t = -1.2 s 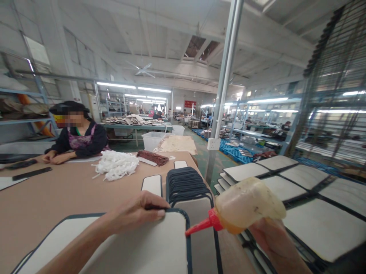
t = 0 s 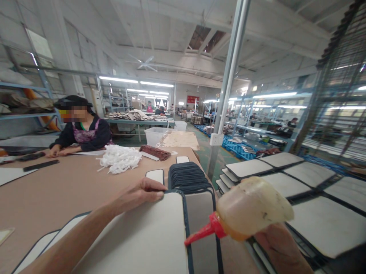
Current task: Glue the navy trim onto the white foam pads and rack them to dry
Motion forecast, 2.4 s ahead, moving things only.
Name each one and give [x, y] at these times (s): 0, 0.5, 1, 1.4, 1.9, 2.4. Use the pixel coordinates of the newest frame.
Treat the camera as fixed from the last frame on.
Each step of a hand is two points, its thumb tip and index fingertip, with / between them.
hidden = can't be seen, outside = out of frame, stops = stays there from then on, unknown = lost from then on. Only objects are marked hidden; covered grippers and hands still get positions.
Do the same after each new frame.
glue bottle with red nozzle: [250, 209] [252, 218] [252, 211] [252, 204] [244, 193] [238, 204]
white foam pad with navy trim: [135, 242] [137, 240] [141, 223] [152, 218] [156, 217] [155, 224]
left hand: [167, 197]/[170, 202] [163, 192]/[167, 195] [154, 181]/[157, 178] [151, 183]/[152, 178] [152, 187]/[150, 188] [151, 186]/[149, 188]

